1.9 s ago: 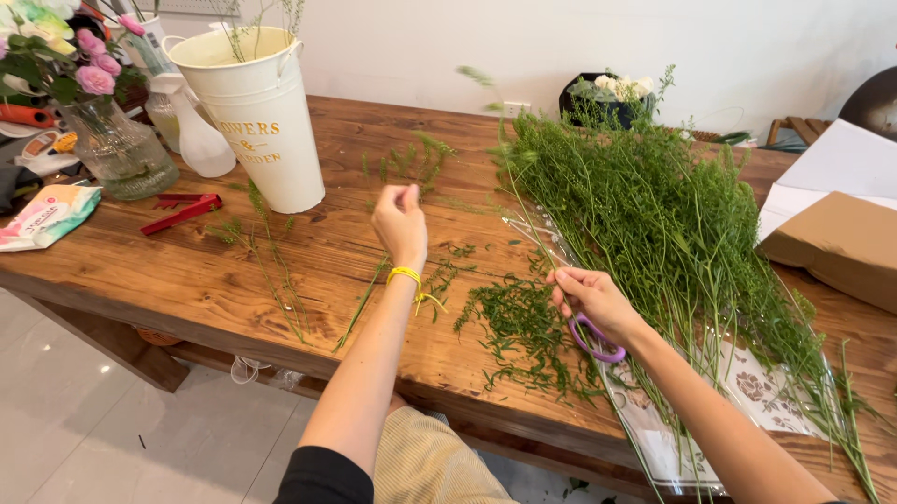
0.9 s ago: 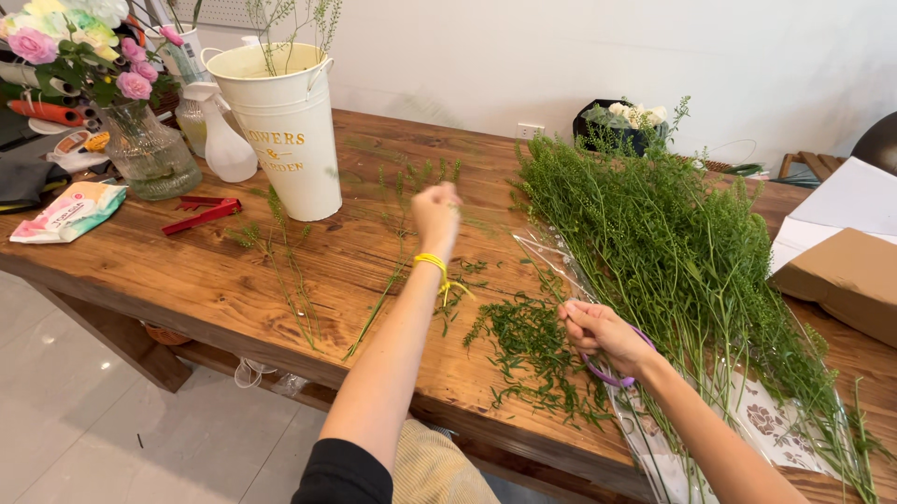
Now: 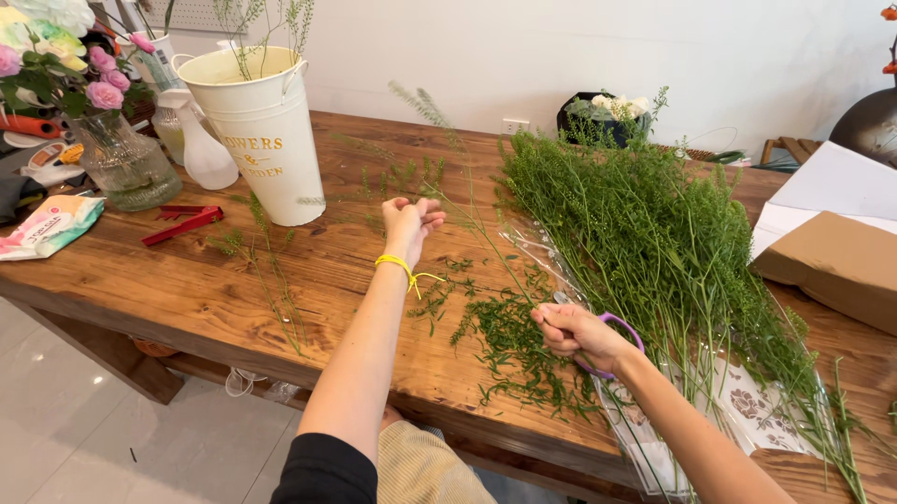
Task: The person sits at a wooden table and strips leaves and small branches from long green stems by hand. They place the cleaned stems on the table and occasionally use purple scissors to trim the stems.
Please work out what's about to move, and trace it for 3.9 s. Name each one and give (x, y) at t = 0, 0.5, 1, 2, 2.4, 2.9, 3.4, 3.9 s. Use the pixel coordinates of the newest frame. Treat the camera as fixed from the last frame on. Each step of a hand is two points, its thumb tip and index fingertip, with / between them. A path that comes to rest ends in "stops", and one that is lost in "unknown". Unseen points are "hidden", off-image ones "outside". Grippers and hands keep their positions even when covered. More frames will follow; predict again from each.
thin green stem with seed tips: (479, 227) (542, 214) (513, 222) (383, 199) (394, 223) (363, 210) (369, 243) (369, 243)
slender branched green stem: (392, 189) (392, 189) (392, 189) (392, 189) (392, 189) (361, 214) (364, 254) (364, 254)
left hand: (426, 201)/(405, 198) (461, 252)/(454, 245) (506, 258)/(521, 270) (366, 249)/(378, 261) (387, 293)/(357, 283) (357, 252)/(355, 255) (419, 271)/(410, 262) (435, 250)/(433, 232)
right hand: (544, 311)/(541, 321) (572, 274)/(566, 278) (521, 275)/(517, 295) (488, 336)/(505, 314) (489, 335)/(505, 315) (490, 335)/(506, 314) (491, 333)/(505, 314) (506, 313)/(511, 309)

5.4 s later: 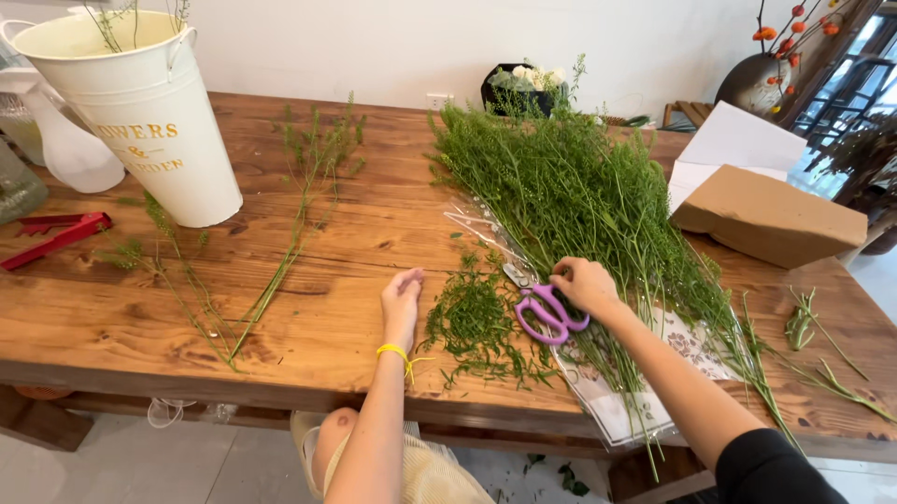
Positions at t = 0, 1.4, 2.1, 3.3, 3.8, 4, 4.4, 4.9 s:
long leafy green stem: hidden (550, 143) (518, 156) (443, 179) (463, 186) (467, 188) (460, 190) (449, 192)
left hand: (417, 285)/(421, 267) (409, 286)/(413, 270) (414, 282)/(418, 270) (463, 209)/(456, 213) (472, 203)/(463, 209) (479, 201)/(467, 207) (464, 201)/(452, 207) (450, 192)/(446, 197)
right hand: (552, 284)/(551, 278) (585, 191)/(570, 183) (541, 219)/(526, 222) (474, 230)/(466, 257) (492, 229)/(492, 253) (496, 227)/(498, 250) (483, 228)/(482, 251) (467, 226)/(469, 263)

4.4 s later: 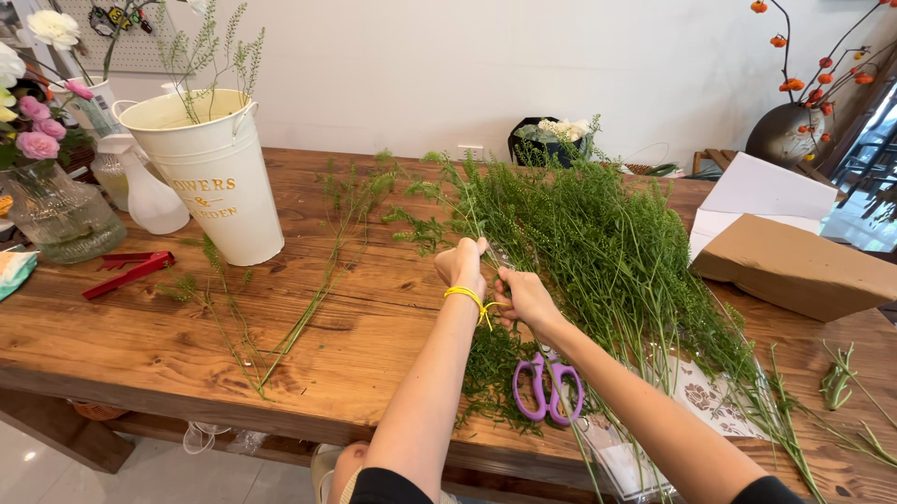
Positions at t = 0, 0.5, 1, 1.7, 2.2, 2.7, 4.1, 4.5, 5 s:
long leafy green stem: (481, 235) (470, 237) (430, 229) (474, 241) (473, 258) (479, 311) (465, 321) stops
left hand: (486, 245)/(475, 250) (472, 237)/(469, 242) (426, 222)/(425, 229) (479, 231)/(476, 238) (491, 267)/(492, 273) (460, 281)/(465, 284) (457, 309)/(452, 301) (449, 308)/(451, 298) (457, 300)/(460, 306)
right hand: (499, 270)/(498, 291) (483, 268)/(483, 300) (544, 294)/(552, 315) (520, 280)/(507, 293) (518, 302)/(515, 292) (551, 373)/(547, 374) (462, 328)/(462, 331) (479, 332)/(473, 333) (465, 321)/(459, 326)

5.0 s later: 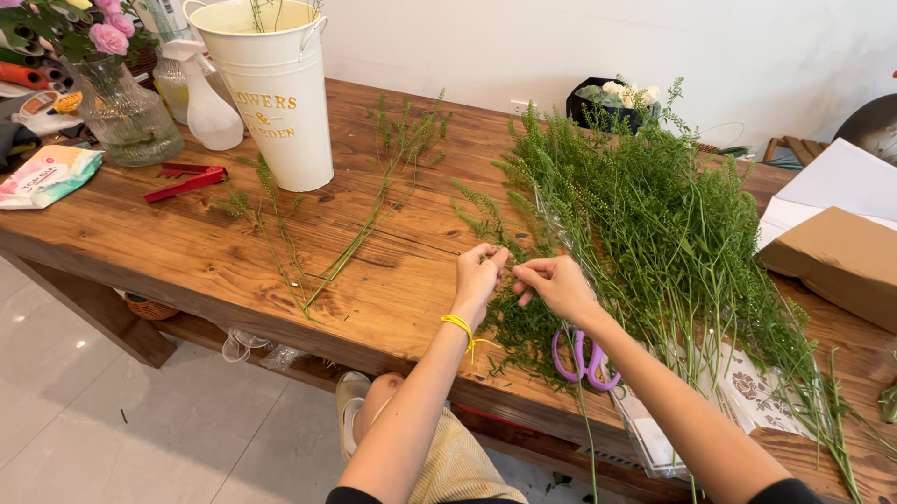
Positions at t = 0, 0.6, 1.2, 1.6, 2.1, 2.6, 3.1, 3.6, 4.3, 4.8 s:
long leafy green stem: (514, 273) (530, 278) (547, 262) (534, 272) (524, 255) (517, 250) (509, 249) (526, 257) (520, 274) (540, 292)
left hand: (506, 251)/(509, 258) (487, 253)/(491, 259) (470, 277)/(471, 285) (480, 276)/(473, 287) (483, 184)/(509, 188) (519, 197)/(502, 185) (497, 197)/(505, 202) (525, 196)/(522, 218) (499, 212)/(506, 230) (491, 248)/(481, 244)
right hand: (517, 272)/(509, 276) (545, 319)/(544, 324) (604, 287)/(604, 286) (580, 249)/(571, 249) (541, 264)/(526, 270) (525, 201)/(503, 213) (509, 228)/(505, 234) (533, 234)/(519, 243) (528, 302)/(526, 309) (553, 327)/(549, 325)

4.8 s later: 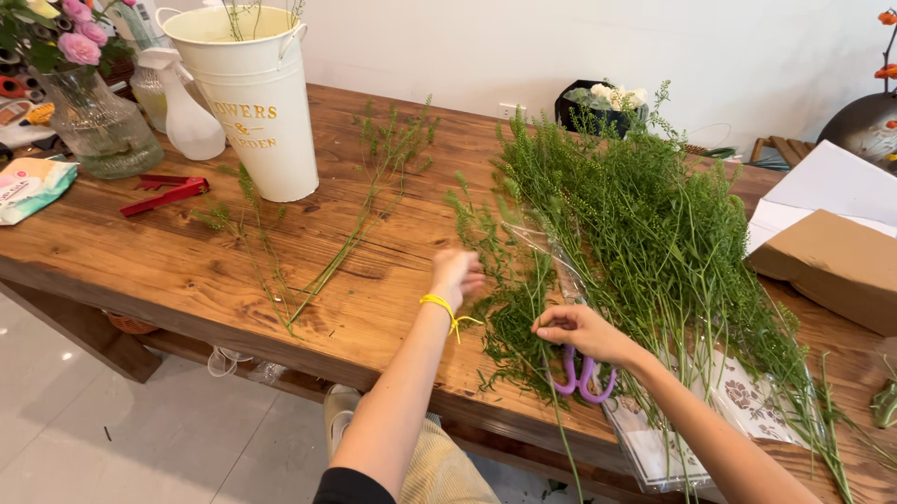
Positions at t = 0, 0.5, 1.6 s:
long leafy green stem: (526, 301) (519, 255) (486, 263)
left hand: (476, 255)/(466, 251) (500, 202)/(486, 192) (464, 203)/(470, 214)
right hand: (539, 337)/(534, 335) (553, 318)/(568, 288) (492, 267)/(485, 269)

